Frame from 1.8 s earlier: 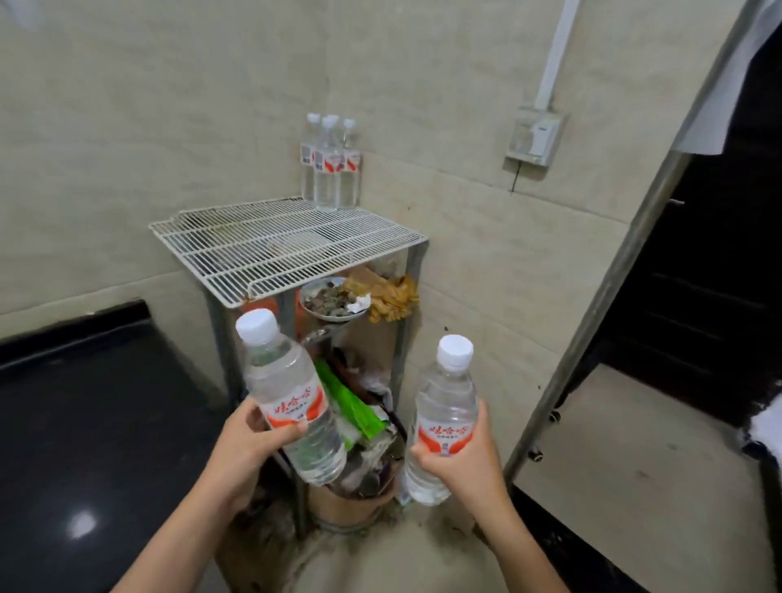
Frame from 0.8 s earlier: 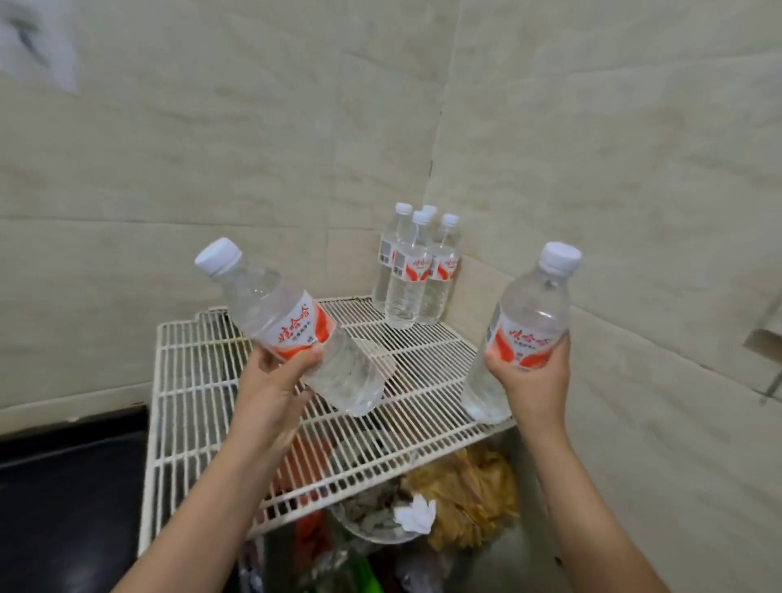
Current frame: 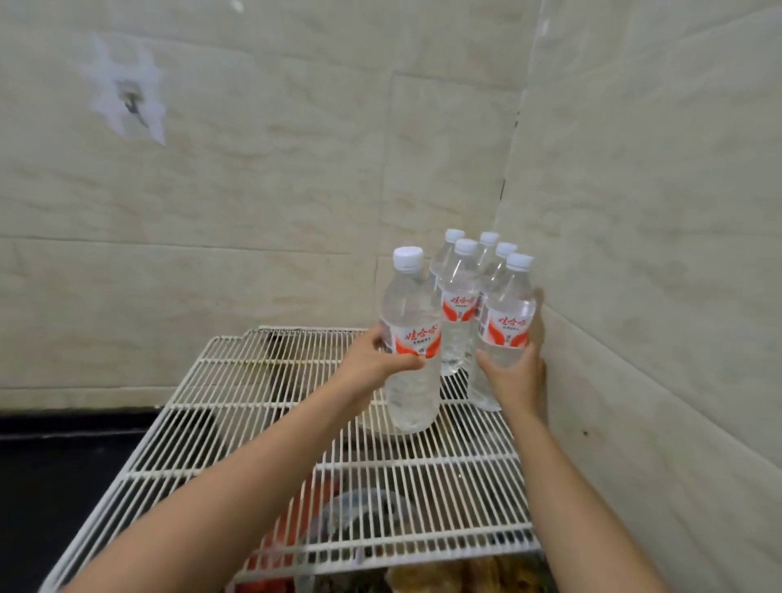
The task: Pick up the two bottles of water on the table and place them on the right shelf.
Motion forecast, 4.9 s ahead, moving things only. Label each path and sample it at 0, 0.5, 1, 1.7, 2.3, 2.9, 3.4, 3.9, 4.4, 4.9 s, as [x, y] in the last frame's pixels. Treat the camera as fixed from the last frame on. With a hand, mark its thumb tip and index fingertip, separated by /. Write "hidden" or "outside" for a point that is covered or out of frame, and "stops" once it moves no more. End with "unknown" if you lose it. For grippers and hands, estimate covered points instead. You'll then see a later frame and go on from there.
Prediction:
clear water bottle with red label: [412, 342] [464, 328] stops
left hand: [425, 364]/[415, 335] [475, 350]/[467, 321] [409, 367]/[393, 355] outside unknown
right hand: [473, 353]/[509, 333] [478, 362]/[512, 334] [486, 339]/[492, 328] [295, 484]/[284, 456] unknown

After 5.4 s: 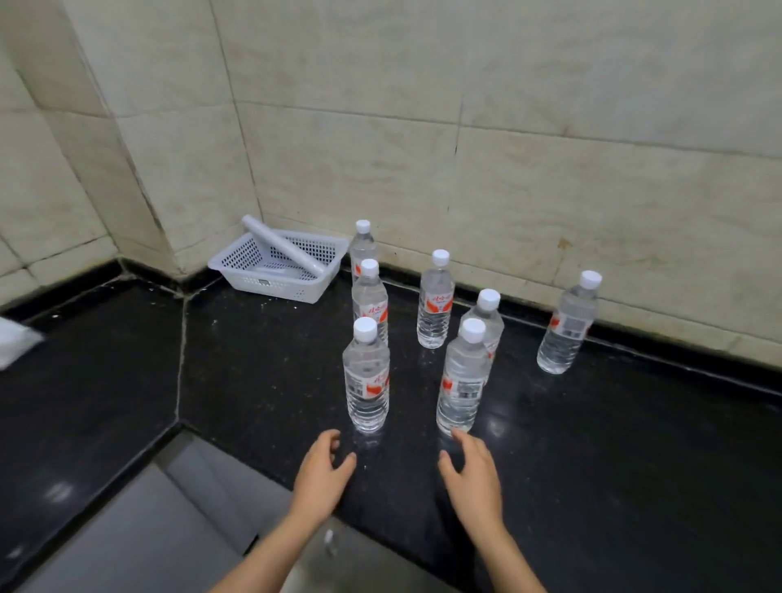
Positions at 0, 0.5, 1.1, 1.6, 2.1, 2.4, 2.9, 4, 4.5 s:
clear water bottle with red label: [367, 377] [370, 369] [370, 356] [373, 359] [378, 363] [416, 416] outside hidden hidden
clear water bottle with red label: [463, 377] [463, 377] [466, 374] [463, 380] [448, 414] [518, 514] outside hidden hidden
left hand: [354, 456]/[338, 434] [389, 385]/[370, 351] [372, 377]/[380, 344] [370, 378]/[386, 349] [384, 385]/[388, 347] [420, 442]/[430, 401] outside unknown
right hand: [442, 454]/[450, 427] [438, 425]/[470, 398] [438, 371]/[493, 394] [434, 393]/[477, 390] [419, 428]/[460, 428] [479, 509]/[536, 531] outside unknown

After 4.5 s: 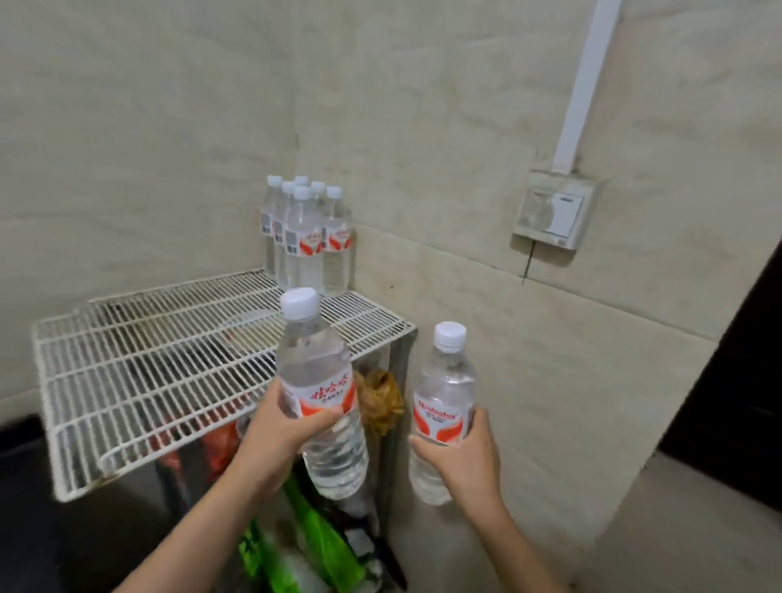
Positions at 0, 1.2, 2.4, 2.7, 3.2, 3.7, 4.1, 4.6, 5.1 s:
clear water bottle with red label: [321, 394] [186, 257] [193, 244] [190, 230] [210, 233] [212, 234] [212, 234] [212, 234] hidden
clear water bottle with red label: [442, 412] [249, 240] [244, 225] [239, 223] [244, 229] [244, 229] [244, 229] [244, 229] hidden
left hand: [352, 430]/[332, 368] [209, 265]/[184, 248] [223, 261]/[194, 244] [210, 241]/[191, 220] [228, 244]/[209, 224] [180, 279]/[144, 263] [27, 422]/outside outside unknown
right hand: [408, 442]/[448, 416] [226, 254]/[267, 248] [224, 237]/[265, 239] [225, 246]/[260, 236] [261, 291]/[258, 267] [243, 299]/[238, 296] [229, 293]/[218, 290] [183, 488]/[156, 475] unknown

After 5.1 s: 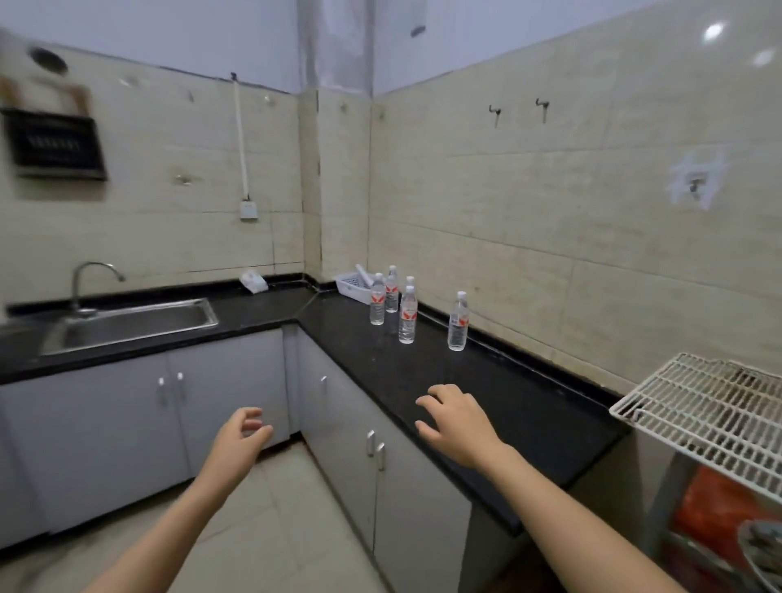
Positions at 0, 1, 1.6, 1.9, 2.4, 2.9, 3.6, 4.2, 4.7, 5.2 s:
clear water bottle with red label: [392, 289] [392, 289] [392, 289] [392, 289] [392, 289] [392, 289] [391, 288] [351, 294] [331, 314] [336, 356]
clear water bottle with red label: [378, 300] [378, 300] [378, 300] [378, 300] [378, 300] [378, 300] [367, 308] [357, 305] [332, 330] [297, 382]
left hand: [270, 425]/[266, 412] [195, 344]/[195, 338] [181, 346]/[180, 346] [225, 331]/[225, 330] [287, 305]/[288, 302] [337, 294]/[339, 292] [393, 286]/[396, 283] [343, 294]/[359, 292] [316, 306]/[342, 320] [318, 347]/[347, 361]
right hand: [416, 420]/[419, 397] [291, 345]/[292, 333] [264, 338]/[266, 333] [296, 331]/[303, 329] [355, 309]/[370, 306] [365, 296]/[381, 296] [359, 304]/[373, 304] [349, 301]/[363, 300] [326, 323]/[344, 326] [301, 374]/[308, 376]

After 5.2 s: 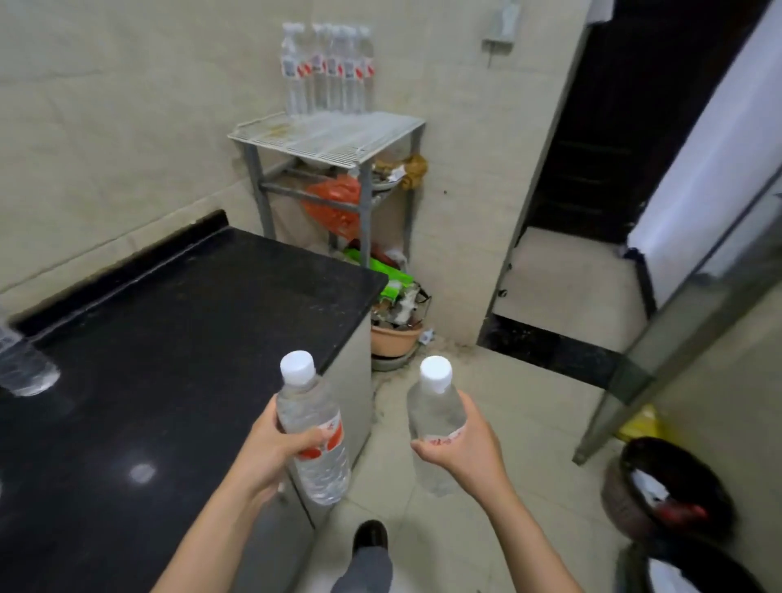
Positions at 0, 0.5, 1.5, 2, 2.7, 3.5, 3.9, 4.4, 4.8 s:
clear water bottle with red label: [313, 428] [441, 271] [425, 109] [345, 61] [308, 72] stops
clear water bottle with red label: [436, 424] [529, 295] [477, 123] [382, 63] [316, 71] [324, 70] stops
left hand: [330, 452]/[318, 402] [460, 276]/[446, 260] [435, 117]/[421, 99] [365, 59]/[330, 56] [328, 67]/[286, 69] [327, 70]/[310, 62] [325, 71]/[310, 57] [319, 70]/[297, 50] [318, 69]/[297, 50]
right hand: [408, 443]/[428, 397] [506, 303]/[527, 274] [474, 135]/[472, 115] [374, 74]/[375, 49] [307, 65]/[317, 56] [347, 93]/[343, 77] [345, 97]/[338, 88] [343, 127]/[341, 107] [340, 122]/[338, 106]

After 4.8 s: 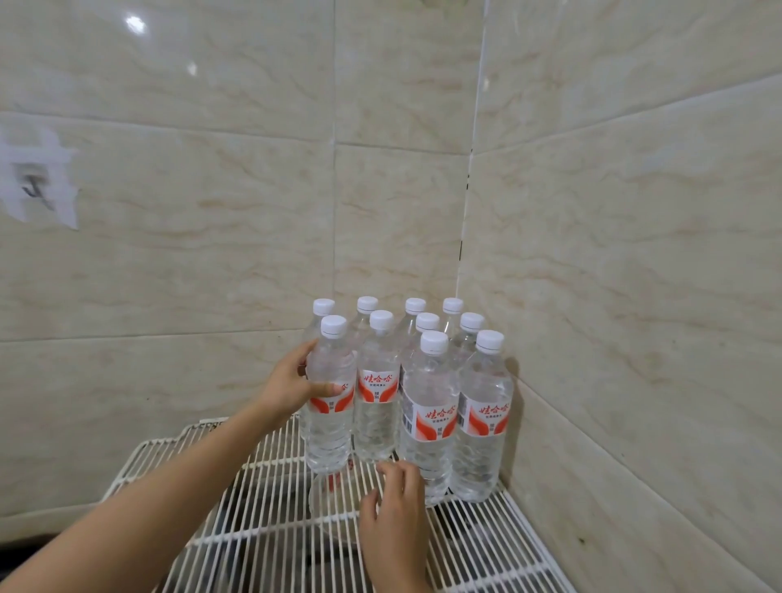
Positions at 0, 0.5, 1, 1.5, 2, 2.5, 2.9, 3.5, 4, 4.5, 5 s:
left hand: [341, 389]/[330, 341] [292, 448]/[262, 378] outside unknown
right hand: [347, 511]/[355, 477] [355, 498]/[360, 471] outside/[68, 557] unknown

